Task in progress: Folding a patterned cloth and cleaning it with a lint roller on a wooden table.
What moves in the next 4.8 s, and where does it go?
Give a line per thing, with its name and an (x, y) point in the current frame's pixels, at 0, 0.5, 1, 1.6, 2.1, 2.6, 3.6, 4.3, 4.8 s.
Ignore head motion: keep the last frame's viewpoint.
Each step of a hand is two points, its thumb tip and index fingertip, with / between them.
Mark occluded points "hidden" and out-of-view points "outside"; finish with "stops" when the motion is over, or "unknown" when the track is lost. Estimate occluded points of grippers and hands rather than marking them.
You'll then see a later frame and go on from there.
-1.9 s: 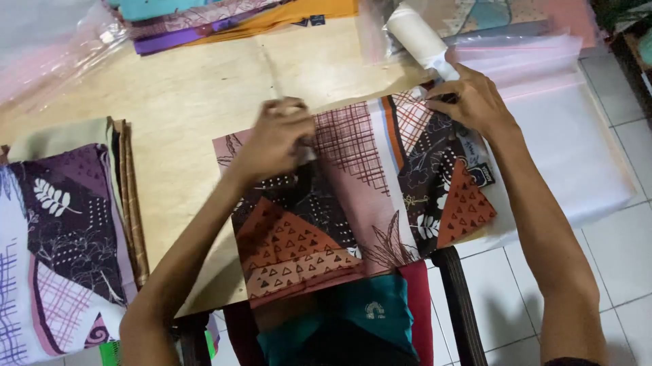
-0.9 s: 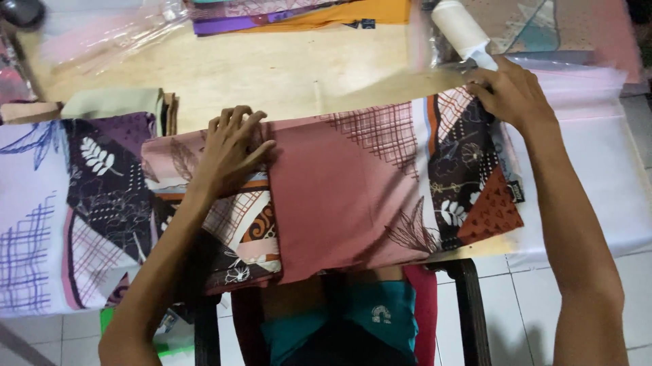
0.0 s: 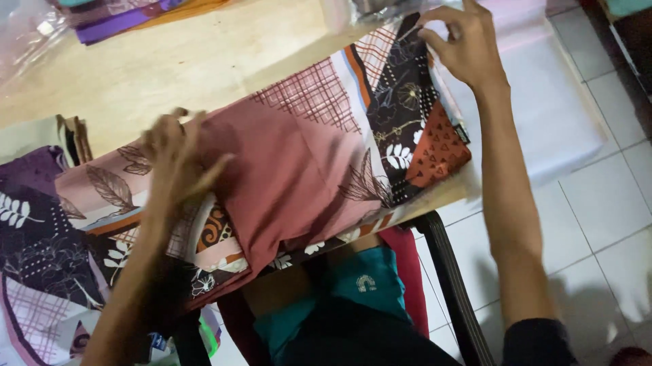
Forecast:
pink and brown patterned cloth: (275, 173) (264, 180) (266, 184) (261, 187) (258, 189) (265, 181) (275, 178) (270, 176) (275, 184)
white lint roller: (409, 17) (462, 67) (440, 103) (525, 45) (466, 71) (485, 19) (588, 7) (554, 35) (533, 69)
left hand: (233, 160)/(204, 115) (328, 214)/(334, 212) (331, 197)/(323, 198) (339, 215)/(331, 213) (435, 228)/(429, 186) (416, 104)/(418, 90) (384, 150)/(394, 120) (431, 171)/(458, 137) (424, 208)/(468, 176)
right hand: (419, 29)/(421, 23) (444, 144)/(459, 130) (442, 166)/(437, 161) (475, 87)/(471, 88) (428, 67)/(422, 67) (435, 77)/(432, 79) (502, 106)/(504, 99) (489, 130)/(489, 123) (498, 153)/(495, 155)

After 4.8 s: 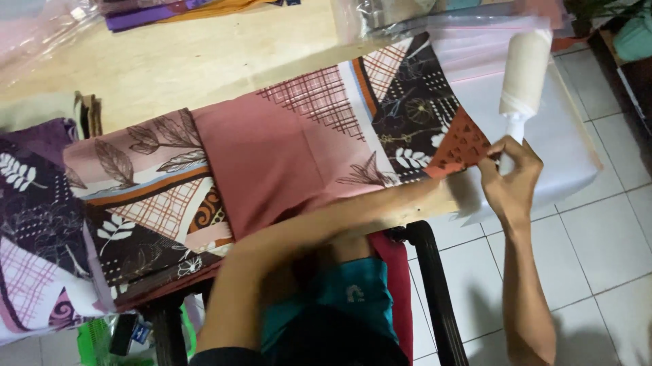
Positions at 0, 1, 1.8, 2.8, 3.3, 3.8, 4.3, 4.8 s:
pink and brown patterned cloth: (273, 173) (268, 171) (248, 174) (250, 174) (258, 171) (246, 173) (191, 200) (267, 183)
white lint roller: (523, 81) (307, 181) (222, 238) (321, 148) (0, 103) outside outside (144, 16)
left hand: (414, 209)/(458, 181) (232, 258)/(223, 237) (201, 252)/(178, 211) (122, 257)/(71, 252) (110, 262)/(99, 267) (71, 268)/(55, 272) outside (167, 224)/(182, 209)
right hand: (488, 159)/(484, 161) (317, 236)/(318, 229) (241, 299)/(220, 299) (293, 229)/(285, 252) (14, 188)/(67, 178) (45, 165)/(61, 165) outside (154, 85)/(161, 87)

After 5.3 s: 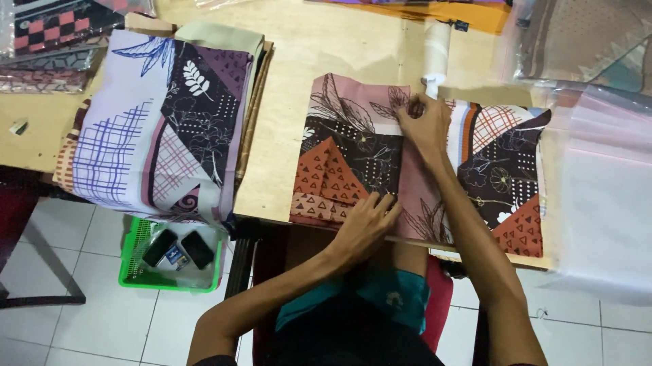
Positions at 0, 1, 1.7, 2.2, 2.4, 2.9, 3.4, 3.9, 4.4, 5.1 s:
white lint roller: (436, 53) (443, 60) (329, 138) (330, 120) (350, 65) (354, 109) (434, 99) (400, 170) (421, 98) (374, 104)
left hand: (383, 219)/(397, 207) (402, 227)/(407, 222) (357, 221)/(370, 185) (354, 221)/(368, 185) (354, 222)/(367, 186) (358, 114)/(343, 81) (362, 122)/(350, 92) (397, 268)/(425, 226) (397, 272)/(424, 228) (396, 271)/(423, 216)
right hand: (400, 112)/(405, 112) (417, 118)/(420, 116) (368, 148)/(368, 141) (367, 128)/(368, 120) (372, 96)/(377, 80) (351, 157)/(349, 151) (421, 148)/(411, 145) (438, 195)/(435, 184) (452, 121)/(454, 109) (407, 123)/(408, 110)

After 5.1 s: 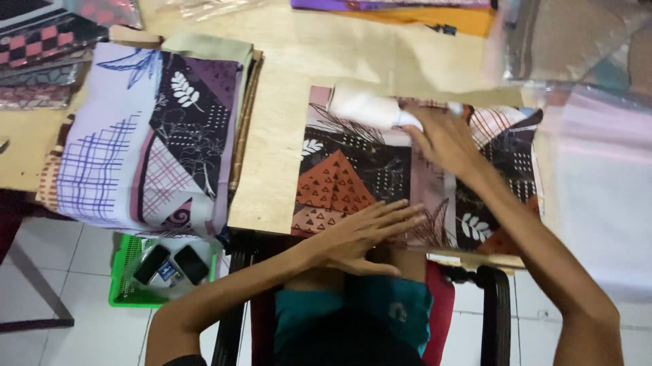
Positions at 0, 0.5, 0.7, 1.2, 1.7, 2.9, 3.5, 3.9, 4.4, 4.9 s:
white lint roller: (369, 109) (338, 117) (326, 112) (324, 109) (303, 236) (380, 231) (413, 224) (520, 239) (547, 245) (439, 190)
left hand: (401, 279)/(426, 220) (340, 246)/(338, 195) (340, 242)/(336, 192) (300, 150)/(301, 129) (352, 137)/(341, 132) (372, 211)/(386, 186) (378, 209)/(388, 184) (377, 206)/(387, 181) (379, 207)/(389, 181) (383, 194)/(384, 160)
right hand: (403, 127)/(403, 114) (370, 131)/(371, 120) (358, 126)/(359, 114) (359, 130)/(362, 121) (351, 260)/(338, 233) (369, 288)/(360, 290) (413, 277)/(400, 275) (504, 288)/(486, 281) (531, 292)/(515, 284) (439, 248)/(421, 238)

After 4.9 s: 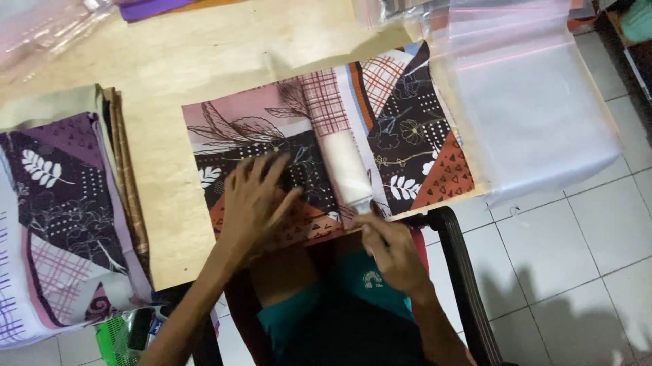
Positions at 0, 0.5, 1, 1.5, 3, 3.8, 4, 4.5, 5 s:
white lint roller: (347, 171) (325, 94) (388, 57) (424, 54) (443, 137) (352, 199) (438, 176) (415, 180) (362, 173)
left hand: (299, 193)/(288, 158) (301, 92)/(287, 61) (302, 92)/(288, 59) (301, 90)/(285, 53) (327, 124)/(327, 89) (330, 123)/(328, 89) (328, 123)/(327, 89) (328, 123)/(325, 90) (323, 120)/(320, 85)
right hand: (366, 230)/(348, 225) (336, 140)/(328, 133) (385, 117)/(379, 111) (422, 98)/(415, 98) (435, 183)/(427, 173) (364, 249)/(357, 245) (436, 224)/(428, 218) (425, 232)/(413, 214) (370, 215)/(360, 211)

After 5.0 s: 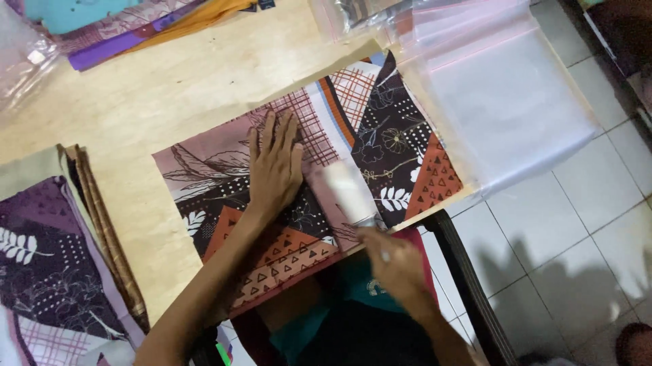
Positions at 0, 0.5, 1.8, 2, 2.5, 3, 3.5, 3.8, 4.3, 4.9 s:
white lint roller: (350, 193) (357, 176) (405, 108) (305, 154) (335, 113) (401, 69) (416, 84) (384, 133) (235, 291) (154, 312)
left hand: (303, 150)/(294, 116) (291, 143)/(285, 110) (286, 137)/(273, 107) (274, 135)/(261, 106) (284, 137)/(265, 108) (288, 140)/(264, 107) (290, 141)/(270, 110) (259, 129)/(232, 97) (178, 158)/(163, 163) (151, 177)/(117, 161)
right hand: (365, 237)/(355, 231) (375, 236)/(385, 214) (412, 161)/(421, 147) (335, 201)/(336, 186) (345, 155)/(351, 141) (407, 125)/(412, 111) (422, 135)/(431, 119) (396, 192)/(375, 186) (268, 321)/(281, 291) (234, 321)/(216, 303)

